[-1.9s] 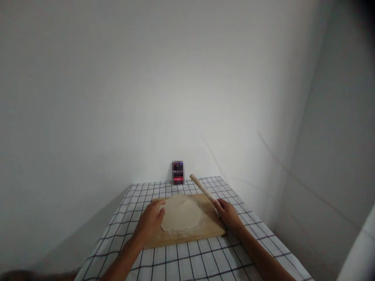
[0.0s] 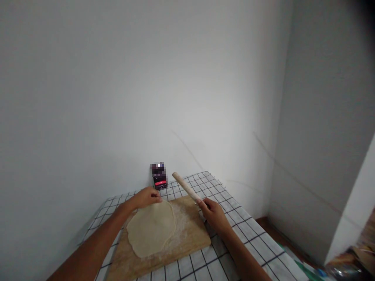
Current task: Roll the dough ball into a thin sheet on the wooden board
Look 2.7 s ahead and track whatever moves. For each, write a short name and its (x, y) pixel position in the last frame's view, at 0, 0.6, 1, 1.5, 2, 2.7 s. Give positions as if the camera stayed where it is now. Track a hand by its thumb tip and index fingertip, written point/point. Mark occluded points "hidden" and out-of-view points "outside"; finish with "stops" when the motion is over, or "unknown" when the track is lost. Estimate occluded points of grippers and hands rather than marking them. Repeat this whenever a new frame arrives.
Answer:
wooden rolling pin: (192, 194) (190, 196) (184, 216) (164, 234) (166, 232) (163, 227)
flat dough sheet: (152, 227) (155, 230) stops
left hand: (165, 199)/(160, 203) (160, 226)/(166, 213) (145, 220)/(151, 213) (143, 215)/(150, 220) (154, 224)/(158, 215) (149, 218)/(151, 221)
right hand: (198, 200)/(201, 211) (196, 204)/(202, 215) (194, 210)/(206, 222) (175, 213)/(184, 224) (179, 208)/(176, 205) (170, 209)/(170, 206)

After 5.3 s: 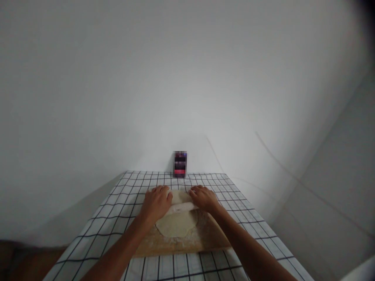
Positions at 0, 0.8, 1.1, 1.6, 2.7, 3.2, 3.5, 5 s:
wooden rolling pin: (181, 207) (181, 211) (180, 206) (185, 224) (190, 226) (183, 211) (180, 206) (174, 203)
left hand: (169, 193)/(169, 191) (171, 202)/(170, 195) (168, 195)/(166, 191) (174, 221)/(175, 207) (181, 226)/(181, 209) (177, 206)/(174, 197) (173, 200)/(168, 191) (165, 190)/(165, 189)
right hand: (191, 194)/(190, 194) (194, 196)/(192, 197) (189, 187)/(190, 189) (201, 220)/(196, 213) (204, 219)/(198, 212) (189, 189)/(190, 194) (184, 190)/(186, 189) (179, 183)/(183, 182)

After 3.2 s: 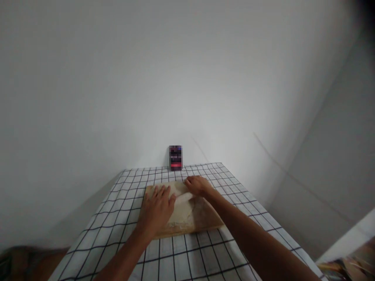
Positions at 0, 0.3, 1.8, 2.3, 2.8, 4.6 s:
wooden rolling pin: (180, 200) (177, 196) (172, 194) (173, 195) (180, 208) (172, 194)
left hand: (173, 196)/(170, 188) (170, 190)/(165, 183) (162, 183)/(162, 182) (166, 188)/(164, 182) (173, 212)/(173, 197) (160, 190)/(162, 184)
right hand: (185, 180)/(186, 184) (181, 181)/(183, 180) (176, 175)/(180, 174) (183, 177)/(185, 180) (194, 198)/(191, 197) (182, 184)/(186, 179)

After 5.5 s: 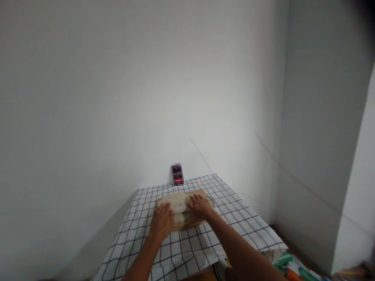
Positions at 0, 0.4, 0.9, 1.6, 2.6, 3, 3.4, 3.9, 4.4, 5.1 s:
wooden rolling pin: (179, 209) (179, 200) (179, 199) (178, 210) (179, 201) (178, 198) (179, 201) (181, 211) (182, 209) (178, 199)
left hand: (171, 212)/(171, 205) (171, 193)/(170, 190) (171, 189)/(170, 187) (171, 216)/(173, 205) (173, 193)/(171, 192) (172, 188)/(167, 191) (173, 192)/(170, 190) (174, 214)/(173, 204) (175, 211)/(174, 202) (173, 187)/(170, 190)
right hand: (188, 203)/(190, 198) (184, 187)/(186, 183) (185, 186)/(186, 184) (189, 206)/(189, 202) (184, 186)/(186, 187) (184, 187)/(187, 184) (185, 188)/(186, 188) (189, 208)/(187, 201) (188, 205)/(187, 197) (182, 184)/(183, 185)

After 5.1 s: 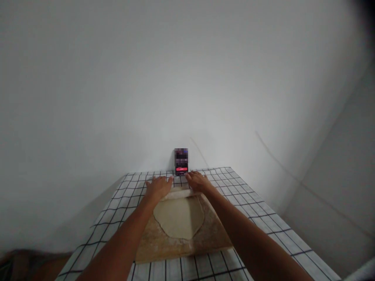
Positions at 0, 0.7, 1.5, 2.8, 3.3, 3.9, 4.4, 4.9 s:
wooden rolling pin: (179, 194) (185, 218) (243, 178) (245, 176) (242, 176) (241, 175) (242, 176) (211, 190)
flat dough sheet: (179, 214) (179, 214) (179, 214) (176, 209) (162, 208) (180, 215) (178, 210) (179, 218)
left hand: (173, 177)/(168, 180) (176, 226)/(176, 209) (181, 202)/(188, 200) (192, 181)/(182, 186) (173, 167)/(152, 177) (208, 180)/(203, 181) (199, 226)/(203, 208) (198, 262)/(204, 258)
right hand: (187, 176)/(186, 176) (199, 217)/(197, 202) (235, 188)/(239, 200) (238, 186)/(239, 196) (236, 188)/(238, 197) (235, 188)/(238, 198) (235, 189)/(239, 200) (217, 196)/(228, 209)

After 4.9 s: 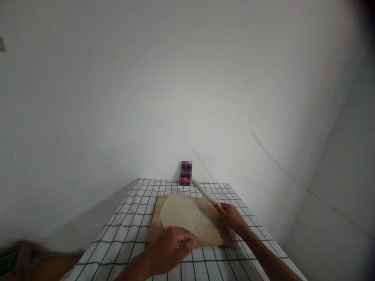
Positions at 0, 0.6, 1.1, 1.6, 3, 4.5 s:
wooden rolling pin: (209, 197) (190, 223) (187, 216) (188, 220) (188, 217) (185, 210)
left hand: (194, 237)/(198, 241) (180, 203)/(182, 204) (175, 198)/(175, 196) (178, 203)/(178, 200) (179, 204)/(177, 198) (175, 203)/(174, 198)
right hand: (213, 203)/(222, 216) (198, 214)/(208, 227) (197, 199)/(194, 200) (198, 204)/(195, 200) (195, 199)/(193, 197) (196, 194)/(195, 198)

